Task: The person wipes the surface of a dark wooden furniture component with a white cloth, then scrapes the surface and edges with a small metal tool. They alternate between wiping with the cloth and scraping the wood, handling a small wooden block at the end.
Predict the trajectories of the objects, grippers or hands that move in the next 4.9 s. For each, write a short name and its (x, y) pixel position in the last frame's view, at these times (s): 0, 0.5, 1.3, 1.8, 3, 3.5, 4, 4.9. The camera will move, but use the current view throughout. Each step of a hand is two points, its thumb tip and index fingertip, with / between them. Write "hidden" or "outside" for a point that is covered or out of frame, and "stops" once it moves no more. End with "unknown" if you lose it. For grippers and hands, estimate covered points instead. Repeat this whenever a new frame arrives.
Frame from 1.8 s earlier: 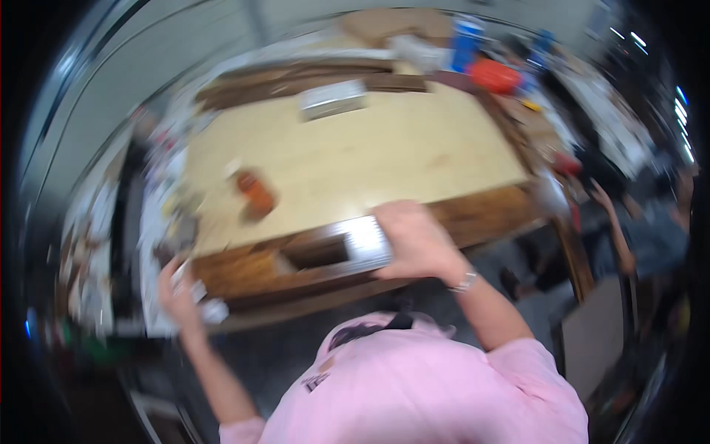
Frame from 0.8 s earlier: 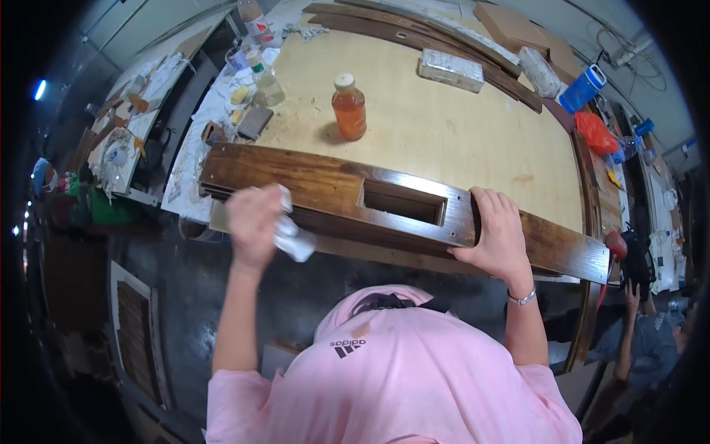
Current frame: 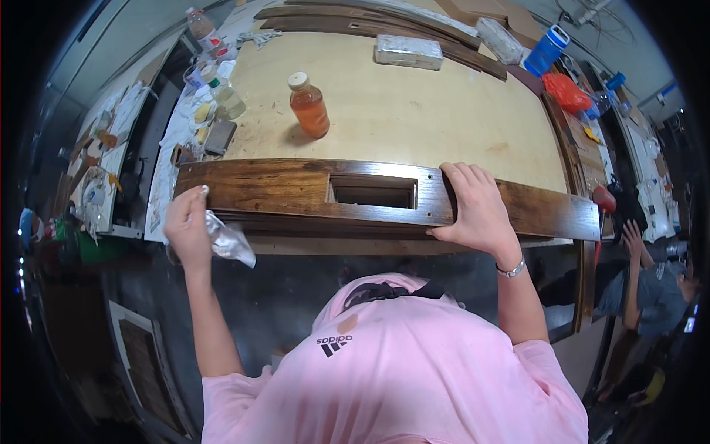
white cloth: (226, 239) (258, 215) (305, 239) (303, 241) (304, 234) (302, 233) stops
left hand: (200, 194)/(202, 190) (347, 216)/(352, 192) (341, 201)/(345, 195) (342, 202)/(346, 197) (340, 207)/(344, 197) (343, 205)/(344, 197) (346, 196)/(346, 196) (340, 197)/(344, 196)

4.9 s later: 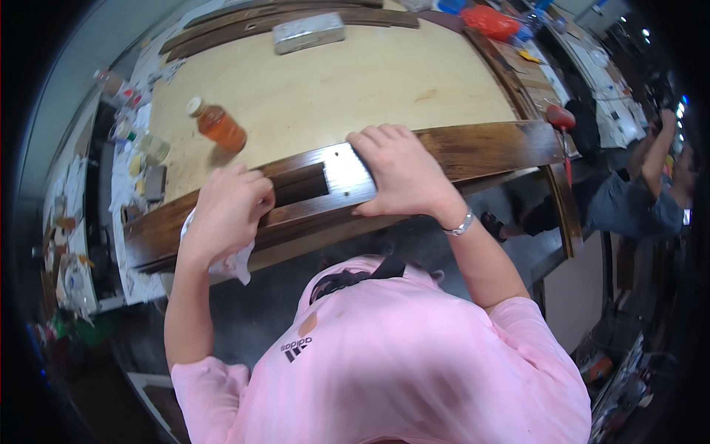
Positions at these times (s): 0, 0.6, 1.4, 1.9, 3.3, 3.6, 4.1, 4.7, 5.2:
white cloth: (231, 262) (250, 236) (260, 225) (262, 224) (542, 125) (478, 138) (459, 133) (463, 129) (503, 133)
dark wooden board with rectangular slot: (315, 182) (311, 177) (304, 184) (307, 181) (296, 182) stops
left hand: (257, 209)/(260, 206) (247, 178)/(244, 172) (266, 173)/(263, 165) (268, 172)/(265, 164) (290, 182)/(288, 148) (279, 182)/(281, 148) (281, 177)/(282, 144) (298, 178)/(288, 147) (284, 182)/(284, 148)
right hand: (364, 203)/(355, 143) (351, 207)/(348, 142) (484, 120)/(483, 119) (482, 126)/(482, 126) (571, 100)/(563, 91) (473, 140)/(483, 123) (460, 113)/(460, 99) (449, 140)/(452, 133) (467, 140)/(470, 127)

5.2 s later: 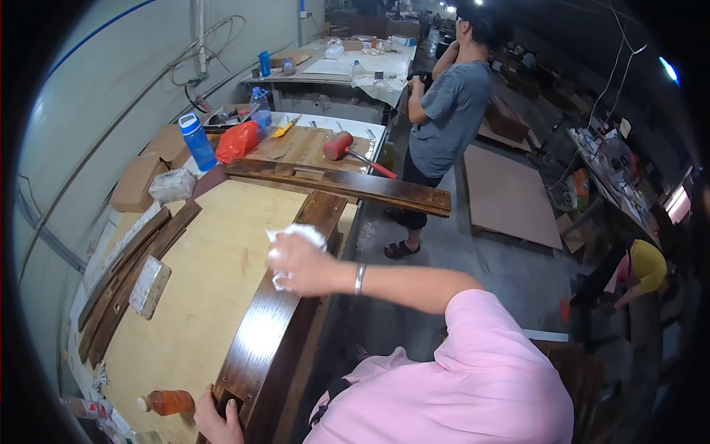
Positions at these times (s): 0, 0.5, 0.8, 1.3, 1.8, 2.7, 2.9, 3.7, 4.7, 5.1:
white cloth: (295, 242) (305, 202) (233, 335) (241, 329) (226, 343) (257, 314) (269, 296) (334, 194) (309, 243) (294, 279)
dark wooden board with rectangular slot: (229, 400) (230, 398) (240, 384) (240, 384) (240, 384) (240, 384) (230, 392) stops
left hand: (229, 405)/(207, 388) (230, 404)/(208, 386) (245, 382)/(213, 358) (161, 398)/(165, 390) (126, 324)/(133, 306) (252, 383)/(241, 355) (238, 401)/(228, 377) stops
right hand: (281, 276)/(274, 266) (301, 205)/(303, 190) (215, 339)/(208, 326) (276, 240)/(283, 243) (250, 322)/(233, 309) (253, 294)/(234, 276) (261, 288)/(253, 283) (320, 190)/(312, 189) (307, 274)/(289, 267) (300, 295)/(278, 291)

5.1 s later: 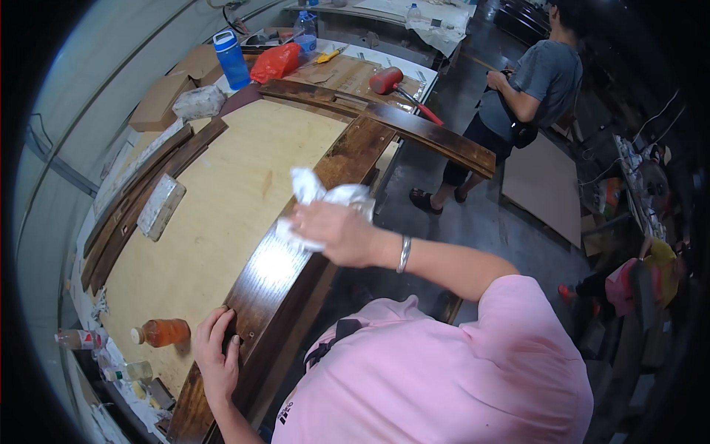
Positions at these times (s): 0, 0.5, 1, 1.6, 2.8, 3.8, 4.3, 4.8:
white cloth: (322, 209) (340, 159) (339, 166) (263, 224) (190, 414) (207, 377) (169, 429) (220, 360)
dark wooden board with rectangular slot: (227, 331) (228, 329) (230, 329) (230, 335) (235, 335) (220, 349) (222, 351) (194, 401)
left hand: (233, 341)/(229, 314) (233, 340)/(229, 313) (233, 338)/(229, 311) (238, 321)/(191, 283) (202, 433)/(186, 424) (211, 400)/(193, 389) (179, 433)/(160, 435) outside
right hand: (325, 228)/(301, 221) (306, 184)/(312, 167) (306, 181)/(305, 172) (234, 218)/(229, 198) (286, 314)/(233, 287) (284, 309)/(227, 287) (291, 304)/(237, 298) (237, 342)/(202, 299)

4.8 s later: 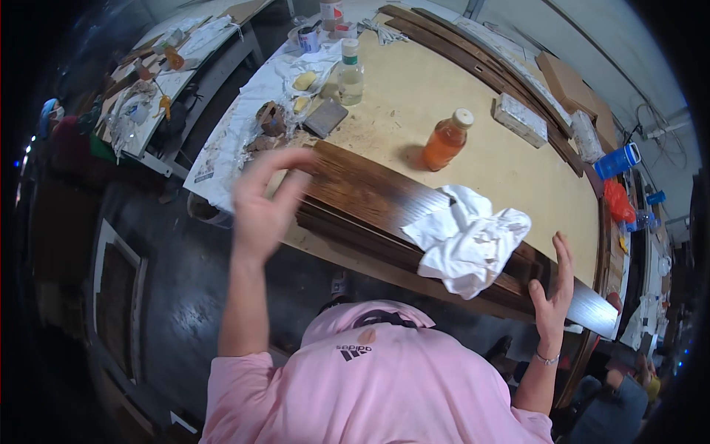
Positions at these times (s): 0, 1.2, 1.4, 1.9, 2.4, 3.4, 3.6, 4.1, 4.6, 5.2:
white cloth: (468, 240) (470, 216) (436, 226) (348, 238) (355, 239) (366, 265) (326, 232) (323, 241) stops
dark wooden board with rectangular slot: (488, 244) (488, 244) (488, 244) (483, 233) (488, 244) (517, 265) (528, 269) (523, 258) (510, 253) (503, 258)
small flat brown-grey sanding pad: hidden (513, 243) (549, 219) (289, 178) (327, 127) (466, 197) (506, 225) (502, 213) (419, 175) (535, 234)
left hand: (295, 182)/(302, 160) (465, 249)/(483, 228) (432, 258)/(459, 239) (380, 279)/(400, 242) (379, 280)/(406, 240) (361, 272)/(392, 238) (329, 241)/(353, 205) (326, 249)/(349, 209) (319, 238)/(347, 207) (317, 232)/(345, 204)
right hand: (528, 279)/(553, 236) (527, 257)/(524, 213) (546, 225)/(547, 198) (300, 179)/(294, 169) (323, 136)/(327, 134) (462, 196)/(470, 200) (505, 223)/(513, 227) (491, 206)/(497, 211) (421, 185)/(430, 184) (525, 231)/(530, 234)

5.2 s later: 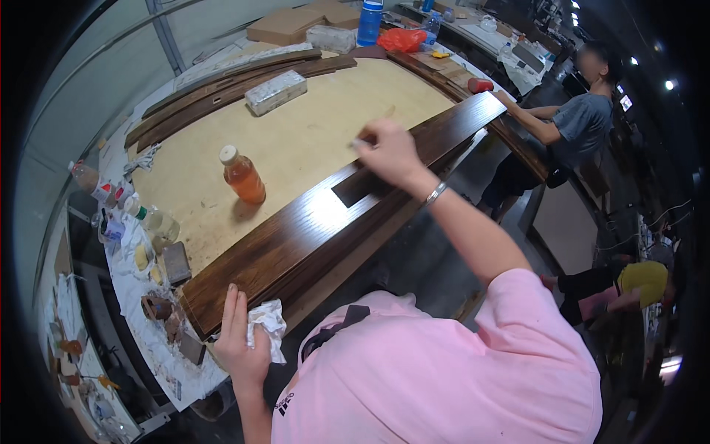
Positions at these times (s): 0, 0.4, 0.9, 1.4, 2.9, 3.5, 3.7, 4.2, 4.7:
white cloth: (264, 326) (263, 330) (261, 331) (340, 200) hidden (296, 223) (297, 213) (294, 216) (291, 220)
dark wooden board with rectangular slot: (364, 182) (364, 184) (371, 178) (381, 163) (380, 172) (342, 200) (345, 196) (373, 174) (335, 200)
small flat brown-grey sanding pad: (359, 143) (377, 140) (430, 116) (453, 103) (479, 96) (491, 103) (500, 110) (488, 124) (477, 130)
left hand: (253, 327)/(240, 293) (248, 330)/(238, 297) (239, 330)/(230, 295) (335, 192)/(336, 171) (319, 186)/(308, 173) (289, 211)/(285, 194) (295, 203)/(286, 188) (310, 191)/(299, 178) (285, 209)/(277, 190)
right hand: (351, 151)/(358, 148) (377, 144)/(385, 144) (419, 120)/(424, 122) (446, 108)/(449, 108) (479, 97)/(479, 97) (491, 105)/(490, 104) (499, 112)/(500, 110) (488, 129)/(491, 122) (482, 135)/(487, 130)

